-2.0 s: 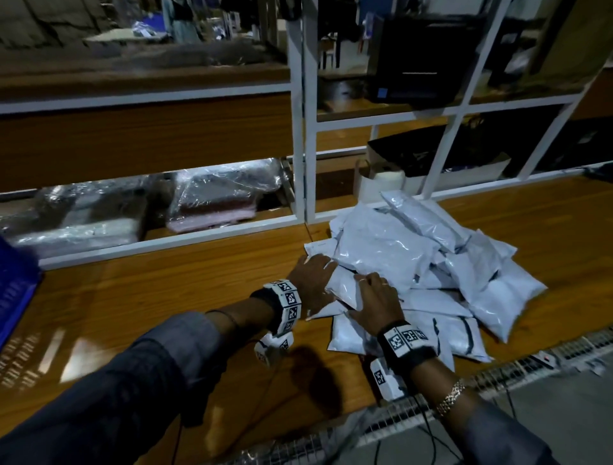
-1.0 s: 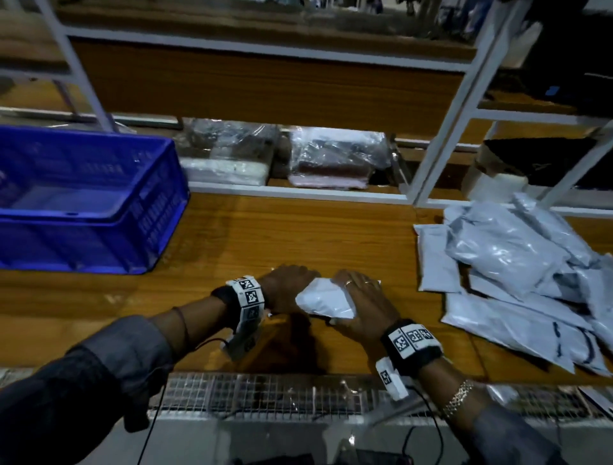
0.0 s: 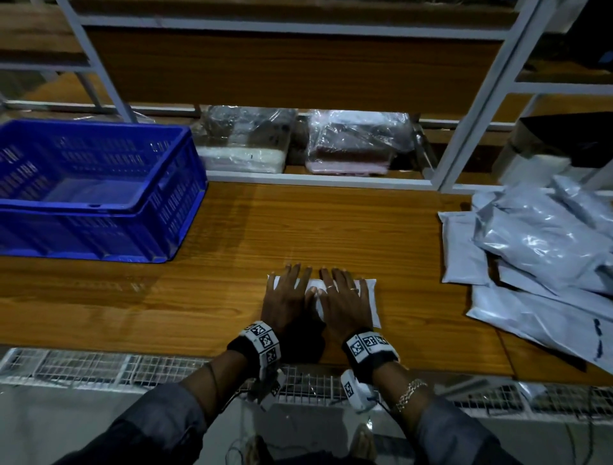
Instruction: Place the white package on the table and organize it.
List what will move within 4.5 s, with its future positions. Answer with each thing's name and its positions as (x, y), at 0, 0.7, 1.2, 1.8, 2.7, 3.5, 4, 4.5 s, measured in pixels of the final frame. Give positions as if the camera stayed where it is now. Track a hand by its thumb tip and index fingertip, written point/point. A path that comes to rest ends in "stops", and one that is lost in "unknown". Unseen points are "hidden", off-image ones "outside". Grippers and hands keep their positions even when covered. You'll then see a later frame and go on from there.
left hand: (311, 291)/(306, 274) (311, 286)/(298, 263) (311, 284)/(301, 262) (315, 297)/(311, 277) (307, 278)/(294, 270) (303, 286)/(293, 269) (308, 295)/(301, 275) (296, 307)/(300, 279)
right hand: (322, 293)/(326, 273) (331, 286)/(345, 269) (332, 287)/(343, 271) (316, 290)/(320, 275) (328, 282)/(342, 265) (338, 286)/(354, 266) (333, 295)/(341, 269) (345, 310)/(335, 278)

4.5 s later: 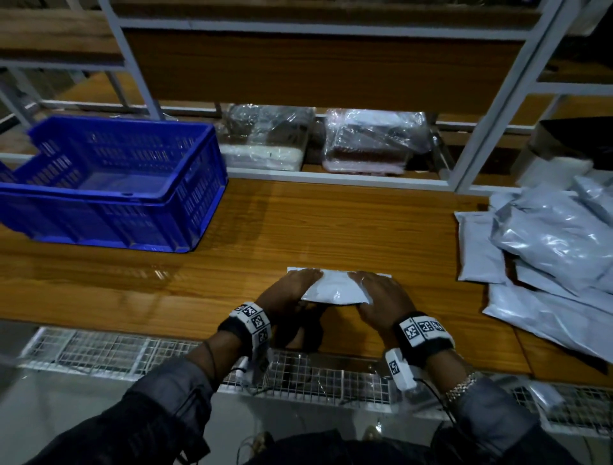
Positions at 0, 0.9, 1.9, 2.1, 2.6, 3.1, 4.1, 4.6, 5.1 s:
left hand: (313, 298)/(317, 272) (325, 267)/(312, 247) (329, 279)/(309, 262) (328, 281)/(306, 260) (325, 284)/(306, 255) (333, 278)/(322, 264) unknown
right hand: (360, 303)/(352, 272) (355, 265)/(351, 261) (349, 277)/(367, 260) (350, 279)/(369, 262) (366, 280)/(383, 263) (352, 277)/(363, 260) unknown

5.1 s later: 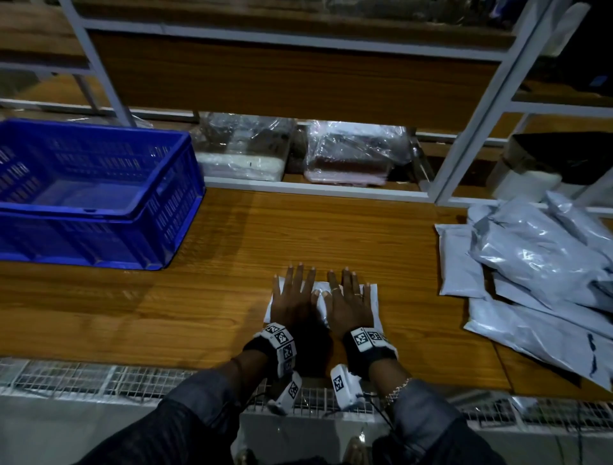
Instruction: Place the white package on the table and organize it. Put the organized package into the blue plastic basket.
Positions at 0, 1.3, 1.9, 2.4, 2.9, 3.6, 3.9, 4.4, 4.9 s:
small white plastic package: (321, 302) (301, 291) (173, 219) (77, 158) (105, 145) (155, 178) (155, 179) (150, 178) (135, 172)
left hand: (315, 293)/(313, 283) (271, 292)/(275, 286) (123, 218)/(125, 204) (14, 147)/(20, 141) (63, 141)/(65, 131) (126, 172)/(130, 164) (129, 171)/(129, 166) (103, 176)/(104, 166) (110, 164)/(122, 150)
right hand: (327, 290)/(334, 270) (324, 305)/(322, 287) (196, 224)/(198, 209) (112, 162)/(102, 144) (119, 147)/(136, 134) (164, 154)/(164, 149) (171, 162)/(173, 164) (169, 170)/(176, 170) (138, 155)/(145, 150)

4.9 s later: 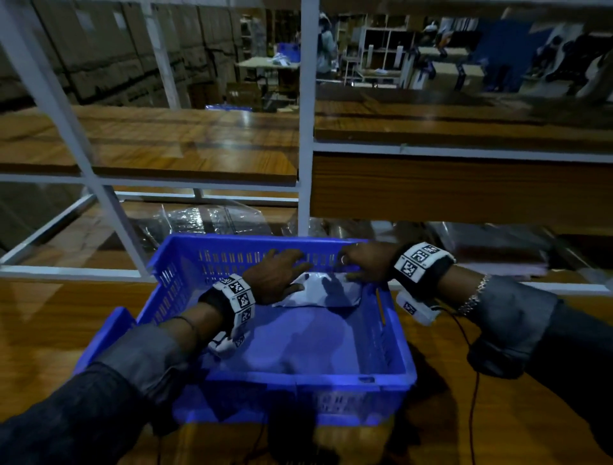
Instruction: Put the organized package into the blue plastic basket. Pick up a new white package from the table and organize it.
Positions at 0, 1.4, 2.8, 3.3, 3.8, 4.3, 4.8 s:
left hand: (302, 285)/(307, 265) outside outside outside outside outside/(591, 461) outside/(573, 438)
right hand: (345, 277)/(338, 266) outside outside outside outside outside outside/(602, 442)

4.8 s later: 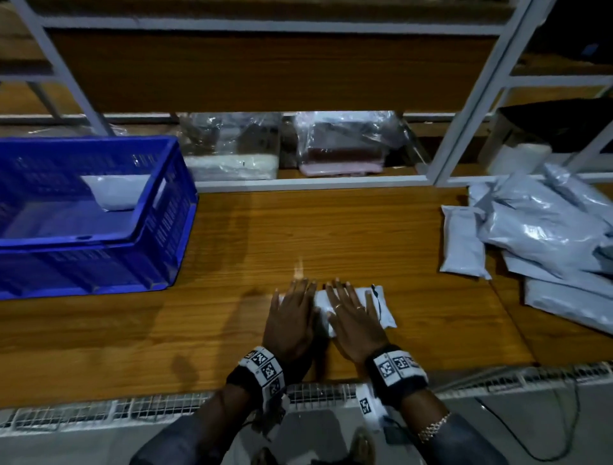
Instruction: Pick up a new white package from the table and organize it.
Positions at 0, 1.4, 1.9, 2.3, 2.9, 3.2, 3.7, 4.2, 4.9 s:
white package with black streak: (330, 310) (336, 322) (325, 323) (322, 323) (330, 321) (332, 322) (330, 330) (345, 314) (339, 329)
left hand: (315, 308)/(313, 283) (318, 307)/(314, 281) (310, 309)/(312, 283) (309, 310)/(307, 284) (326, 308)/(328, 287) (327, 310)/(329, 290) (316, 343)/(305, 293) (313, 310)/(307, 293) (305, 308)/(304, 295)
right hand: (331, 311)/(330, 282) (336, 309)/(331, 282) (327, 313)/(323, 290) (320, 306)/(322, 280) (351, 305)/(365, 281) (351, 306)/(365, 284) (338, 339)/(343, 294) (359, 303)/(355, 301) (330, 310)/(328, 292)

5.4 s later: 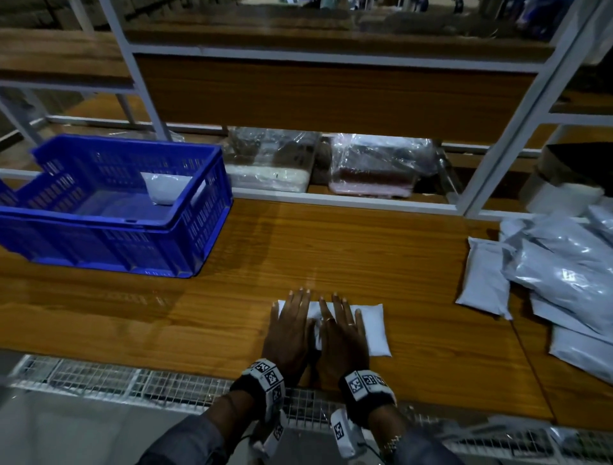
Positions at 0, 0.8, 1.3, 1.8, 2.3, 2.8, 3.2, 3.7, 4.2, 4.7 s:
left hand: (313, 326)/(311, 297) (325, 318)/(322, 297) (342, 320)/(344, 303) (322, 314)/(318, 293) (310, 303)/(306, 283) (304, 307)/(303, 284) (298, 308)/(300, 285) (321, 308)/(322, 297) (320, 309)/(321, 291) (311, 314)/(312, 295)
right hand: (313, 340)/(321, 306) (352, 319)/(361, 296) (358, 317)/(375, 297) (337, 318)/(346, 300) (326, 307)/(342, 285) (318, 316)/(325, 296) (310, 318)/(319, 290) (333, 313)/(346, 290) (336, 316)/(342, 291) (325, 326)/(324, 301)

